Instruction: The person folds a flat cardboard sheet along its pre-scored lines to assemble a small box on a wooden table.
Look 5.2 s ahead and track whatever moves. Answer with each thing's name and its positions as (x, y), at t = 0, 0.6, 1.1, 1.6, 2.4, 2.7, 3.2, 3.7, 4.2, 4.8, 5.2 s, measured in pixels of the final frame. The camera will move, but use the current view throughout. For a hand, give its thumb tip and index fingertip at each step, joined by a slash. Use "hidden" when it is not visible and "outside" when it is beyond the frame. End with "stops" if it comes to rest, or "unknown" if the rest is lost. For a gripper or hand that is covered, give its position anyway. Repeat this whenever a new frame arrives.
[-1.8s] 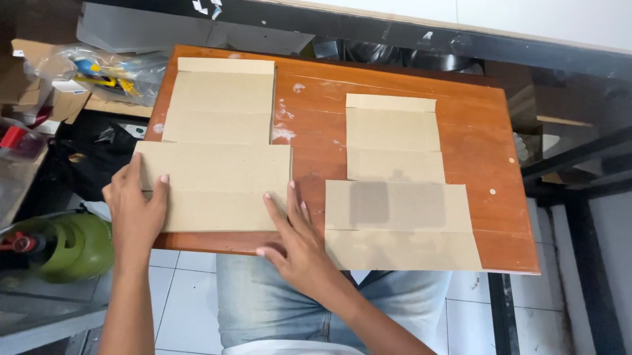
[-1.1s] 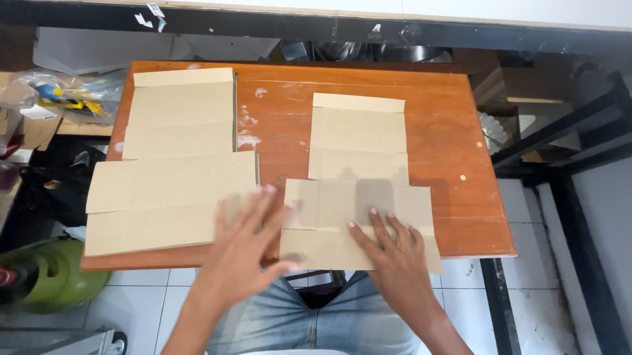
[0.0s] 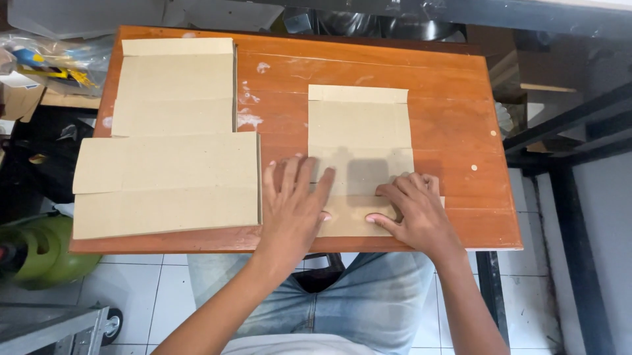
flat brown cardboard box blank: (360, 170) (361, 170) (361, 175) (360, 182) (357, 185) (358, 185) (358, 185) (357, 188) (350, 161) stops
left hand: (322, 216)/(330, 174) (342, 220)/(350, 185) (338, 221)/(346, 189) (375, 267)/(378, 225) (339, 261)/(348, 209) (343, 268)/(346, 207) (344, 267)/(341, 203) (332, 262)/(336, 205) (320, 184)/(317, 178) (338, 179)/(338, 149) (332, 179)/(336, 147)
right hand: (368, 219)/(377, 194) (331, 250)/(347, 205) (380, 249)/(398, 209) (373, 258)/(401, 213) (369, 261)/(386, 223) (373, 250)/(372, 205) (362, 247)/(371, 206) (377, 263)/(362, 218) (386, 184)/(380, 191) (364, 175)/(356, 150) (329, 179)/(340, 148)

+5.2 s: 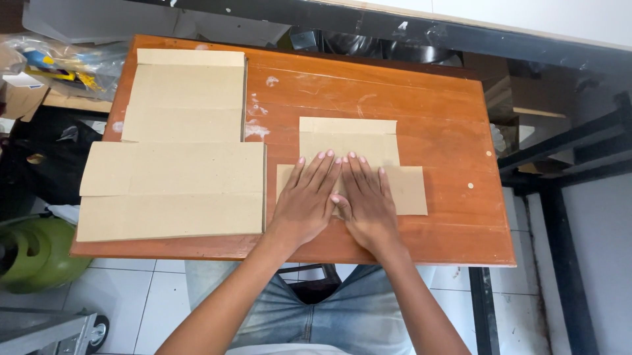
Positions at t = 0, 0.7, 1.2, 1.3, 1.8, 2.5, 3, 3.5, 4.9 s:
flat brown cardboard box blank: (350, 173) (347, 169) (348, 169) (347, 169) (346, 173) (352, 215) (358, 211) (358, 221) (357, 213)
left hand: (334, 194)/(339, 162) (338, 183)/(332, 156) (339, 187)/(332, 156) (344, 192)/(332, 157) (343, 199)/(337, 167) (363, 290)/(366, 266) (337, 276)/(352, 286) (394, 316)/(366, 256) (355, 163)/(342, 130)
right hand: (331, 193)/(343, 163) (321, 193)/(330, 156) (361, 189)/(366, 158) (373, 188)/(381, 159) (381, 181)/(393, 140) (372, 149)/(361, 113) (377, 137)/(378, 135) (380, 152)/(368, 148) (364, 159)/(363, 131)

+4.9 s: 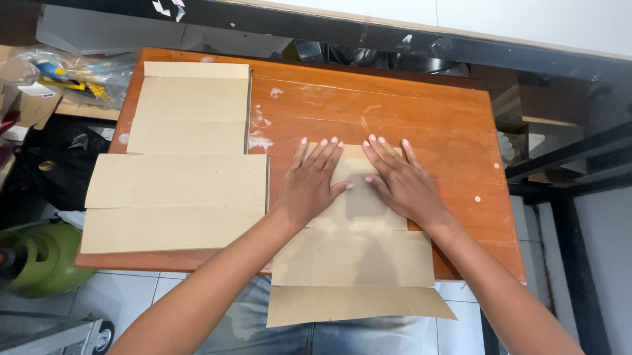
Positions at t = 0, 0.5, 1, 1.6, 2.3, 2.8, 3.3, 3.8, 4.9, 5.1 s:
flat brown cardboard box blank: (355, 233) (373, 239) (373, 231) (377, 233) (375, 234) (375, 231) (372, 228) (370, 227) (373, 226) (374, 224)
left hand: (354, 182)/(341, 147) (359, 261)/(355, 215) (363, 261)/(361, 218) (362, 240)/(359, 216) (343, 220)/(370, 184) (365, 215)/(365, 179) (364, 218)/(364, 176) (365, 218)/(362, 178) (360, 216)/(357, 181) (358, 268)/(352, 241)
right hand: (363, 177)/(363, 147) (377, 162)/(376, 154) (385, 151)/(380, 141) (399, 161)/(399, 163) (385, 223)/(389, 223) (384, 218)/(374, 207) (390, 217)/(396, 180) (370, 221)/(367, 177) (382, 213)/(383, 172) (382, 213)/(384, 170)

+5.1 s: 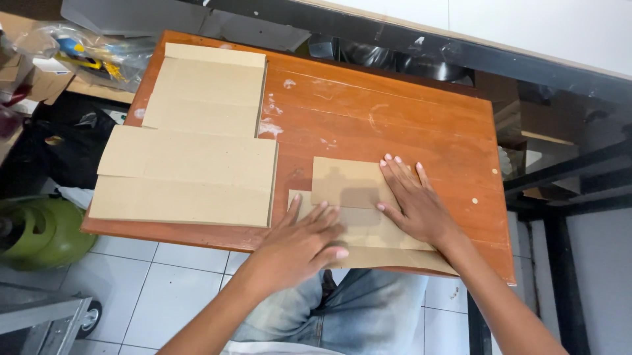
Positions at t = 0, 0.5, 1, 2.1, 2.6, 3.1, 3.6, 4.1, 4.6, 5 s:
flat brown cardboard box blank: (365, 213) (364, 215) (363, 210) (366, 212) (365, 211) (366, 208) (366, 208) (360, 189) stops
left hand: (346, 250)/(343, 228) (285, 266)/(310, 251) (311, 263)/(317, 237) (330, 270)/(328, 253) (329, 270)/(328, 253) (329, 267)/(330, 252) (329, 268)/(328, 253) (331, 266)/(330, 248) (334, 246)/(319, 197) (332, 245)/(319, 193)
right hand: (374, 204)/(379, 164) (333, 289)/(322, 250) (334, 263)/(334, 226) (327, 283)/(336, 233) (321, 276)/(338, 227) (326, 283)/(338, 233) (346, 277)/(346, 262) (358, 150)/(360, 124) (358, 161)/(355, 144) (341, 249)/(335, 230)

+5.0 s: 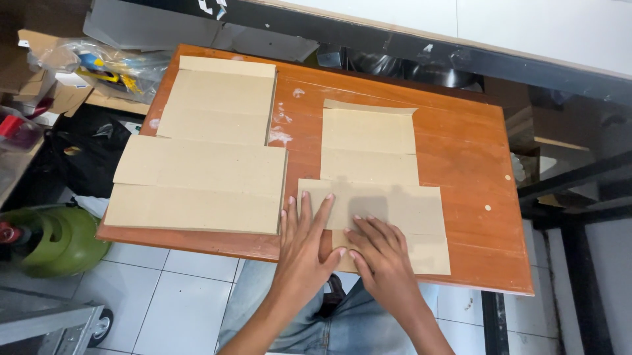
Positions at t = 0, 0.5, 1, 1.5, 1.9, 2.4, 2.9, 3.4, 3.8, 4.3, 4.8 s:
left hand: (343, 247)/(330, 195) (347, 238)/(343, 203) (348, 238)/(343, 206) (356, 268)/(341, 230) (357, 266)/(344, 222) (360, 265)/(344, 225) (365, 212)/(356, 170) (369, 228)/(348, 189) (369, 223)/(346, 183) (363, 222)/(350, 186) (373, 223)/(352, 183)
right hand: (353, 251)/(347, 232) (351, 253)/(349, 245) (336, 236)/(334, 197) (328, 218)/(330, 181) (330, 231)/(333, 196) (345, 204)/(354, 168) (346, 210)/(358, 180) (328, 180)/(335, 155) (333, 182)/(330, 160) (332, 183)/(331, 165) (336, 153)/(343, 123)

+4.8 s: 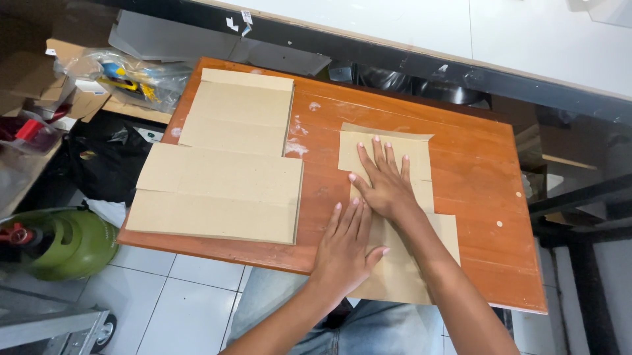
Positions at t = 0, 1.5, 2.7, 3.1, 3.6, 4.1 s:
flat brown cardboard box blank: (393, 213) (387, 221) (383, 218) (381, 220) stops
left hand: (389, 246)/(368, 205) (352, 185)/(341, 150) (364, 189)/(348, 165) (363, 197)/(346, 170) (359, 194)/(344, 170) (356, 187)/(344, 167)
right hand: (352, 174)/(358, 144) (346, 178)/(364, 135) (359, 155)/(348, 148) (334, 164)/(341, 139) (328, 164)/(341, 142) (342, 147)/(350, 122)

